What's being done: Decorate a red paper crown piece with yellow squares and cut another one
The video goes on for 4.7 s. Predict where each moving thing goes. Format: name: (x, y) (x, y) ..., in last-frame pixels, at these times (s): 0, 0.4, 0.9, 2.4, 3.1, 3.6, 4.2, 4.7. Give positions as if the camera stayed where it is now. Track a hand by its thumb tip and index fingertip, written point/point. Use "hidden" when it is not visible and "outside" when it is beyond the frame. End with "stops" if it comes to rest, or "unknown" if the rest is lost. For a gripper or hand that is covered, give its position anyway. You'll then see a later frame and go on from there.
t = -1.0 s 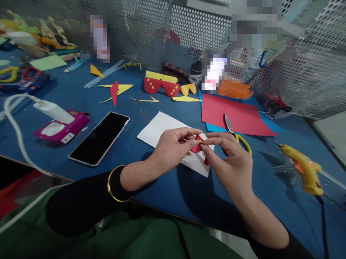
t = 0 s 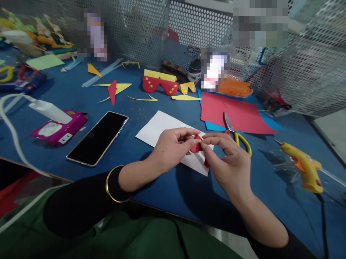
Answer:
small red paper crown piece: (198, 146) (198, 146) (198, 147) (198, 146) (203, 144) (200, 143) (204, 144) (197, 136)
tiny yellow paper square: (200, 141) (200, 141) (200, 140) (200, 141) (199, 138) (203, 138) (209, 139) (209, 138)
left hand: (199, 140)/(202, 133) (200, 140)/(203, 134) (200, 140)/(203, 134) (200, 139)/(202, 133) (197, 140)/(200, 131) (199, 144)/(202, 133) (197, 142)/(199, 131) (189, 134)/(189, 124)
right hand: (204, 143)/(201, 146) (204, 142)/(201, 146) (205, 142)/(202, 147) (205, 143)/(201, 146) (210, 141)/(208, 145) (204, 141)/(203, 143) (211, 139)/(210, 143) (210, 139)/(209, 142)

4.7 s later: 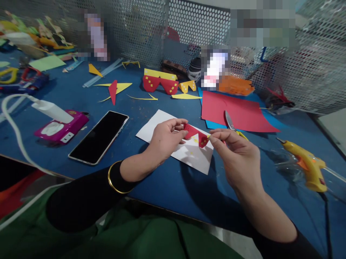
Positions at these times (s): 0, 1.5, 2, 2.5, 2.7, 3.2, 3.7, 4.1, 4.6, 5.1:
small red paper crown piece: (197, 135) (202, 143) (201, 145) (201, 145) (201, 146) (203, 146) (206, 147) (207, 147) (207, 152) (210, 150)
tiny yellow paper square: (209, 137) (200, 138) (201, 139) (201, 140) (201, 140) (202, 140) (201, 140) (203, 139) (205, 136) (207, 137)
left hand: (189, 132)/(189, 123) (199, 141)/(199, 131) (199, 143)/(200, 132) (199, 143)/(200, 133) (199, 144)/(200, 133) (200, 144)/(200, 133) (199, 143)/(199, 132) (201, 145)/(200, 135) (197, 140)/(195, 139) (201, 143)/(197, 141)
right hand: (210, 137)/(210, 141) (206, 137)/(207, 136) (206, 138)/(206, 138) (203, 139)/(205, 139) (205, 139)/(206, 139) (207, 139)/(208, 139) (209, 137)/(208, 138) (206, 138)/(207, 139) (274, 131)/(278, 132) (211, 141)/(212, 135)

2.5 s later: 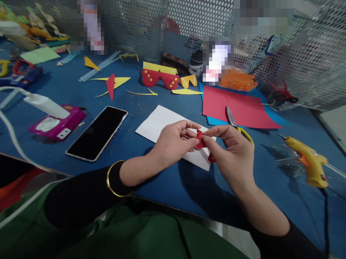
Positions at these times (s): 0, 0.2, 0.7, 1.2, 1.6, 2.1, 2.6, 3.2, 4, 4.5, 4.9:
small red paper crown piece: (202, 142) (202, 142) (204, 142) (207, 143) (208, 144) (208, 148) (211, 146) (208, 121) (204, 115) (202, 114) (206, 119)
yellow hot glue gun: (308, 156) (308, 156) (308, 156) (308, 156) (308, 156) (308, 156) (308, 156) (307, 154) (305, 152) (293, 154) (279, 155)
tiny yellow paper square: (202, 136) (202, 136) (203, 136) (203, 136) (204, 136) (206, 132) (208, 133) (194, 112) (188, 107) (188, 107) (192, 111)
left hand: (200, 139)/(201, 129) (200, 140)/(201, 129) (201, 140)/(201, 129) (200, 140)/(200, 128) (202, 141)/(201, 131) (198, 136)/(196, 135) (202, 139)/(198, 137) (198, 120)/(195, 121) (193, 113)/(189, 115) (191, 113)/(188, 116) (196, 118)/(192, 120)
right hand: (205, 135)/(207, 135) (207, 135)/(208, 135) (209, 135)/(209, 135) (210, 133)/(210, 134) (207, 134)/(209, 135) (279, 126)/(283, 127) (212, 137)/(214, 131) unknown

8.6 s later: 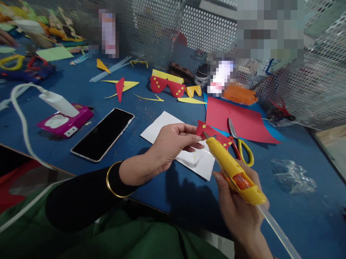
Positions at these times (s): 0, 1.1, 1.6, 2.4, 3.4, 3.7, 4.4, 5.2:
small red paper crown piece: (213, 133) (213, 133) (210, 132) (213, 133) (213, 131) (211, 129) (212, 130) (206, 123)
yellow hot glue gun: (234, 169) (236, 171) (248, 178) (233, 170) hidden outside (306, 175) (306, 175)
tiny yellow paper square: (204, 126) (203, 126) (204, 126) (203, 125) (201, 122) (199, 121) (200, 121) (194, 115)
left hand: (205, 138)/(203, 134) (205, 137)/(202, 134) (204, 137)/(202, 134) (204, 135)/(202, 133) (204, 134)/(199, 130) (203, 132)/(198, 128) (203, 132)/(198, 129) (199, 126)/(194, 124)
right hand: (216, 172)/(223, 163) (216, 173)/(221, 167) (222, 175)/(227, 165) (215, 173)/(220, 162) (284, 173)/(289, 180) (313, 175)/(317, 179) (308, 176)/(309, 186) (195, 157)/(194, 158)

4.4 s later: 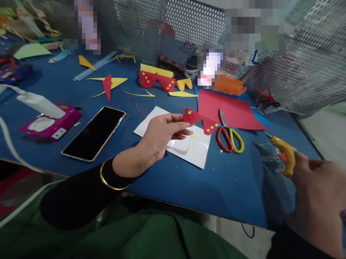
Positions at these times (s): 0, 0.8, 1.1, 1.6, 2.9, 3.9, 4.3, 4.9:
small red paper crown piece: (201, 120) (195, 114) (197, 114) (196, 114) (195, 113) (196, 115) (196, 116) (198, 119)
tiny yellow paper square: (190, 113) (183, 107) (185, 108) (184, 108) (183, 107) (184, 109) (185, 110) (186, 112)
left hand: (193, 123)/(189, 121) (189, 117)/(185, 116) (190, 119)/(186, 117) (189, 119)/(185, 117) (188, 118)/(184, 116) (189, 119)/(185, 117) (189, 121)/(186, 118) (191, 123)/(186, 121)
right hand: (290, 156)/(292, 165) (189, 149)/(188, 150) (190, 148)/(188, 151) (206, 136)/(216, 145) (223, 131)/(224, 134) (189, 151)/(189, 152) (193, 148)/(193, 149) (192, 149)/(194, 143)

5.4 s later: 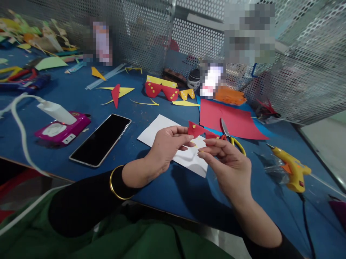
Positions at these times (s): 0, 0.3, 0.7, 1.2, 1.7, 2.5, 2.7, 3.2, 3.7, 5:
small red paper crown piece: (202, 132) (203, 134) (202, 134) (203, 136) (203, 135) (203, 138) (209, 137) (206, 130) (190, 140) (187, 137)
tiny yellow paper square: (194, 126) (197, 129) (198, 130) (196, 131) (196, 132) (198, 136) (195, 131) (194, 125) (181, 133) hidden
tiny yellow paper square: (199, 151) (205, 147) (205, 142) (207, 142) (206, 141) hidden hidden hidden hidden hidden
left hand: (197, 136)/(193, 133) (199, 138)/(191, 130) (200, 139)/(187, 138) (197, 143)/(201, 142) (205, 143)/(203, 141) (205, 144)/(206, 146) (203, 142)/(202, 140) (200, 138)/(200, 136) (188, 144)/(186, 142) (193, 138)/(186, 147)
right hand: (199, 152)/(204, 142) (208, 147)/(210, 140) (208, 144)/(210, 138) (209, 141)/(210, 137) (209, 143)/(211, 137) (206, 145)/(205, 140) (223, 148)/(222, 141) (241, 139)/(238, 150) (233, 142)/(222, 146) (205, 175)/(188, 146)

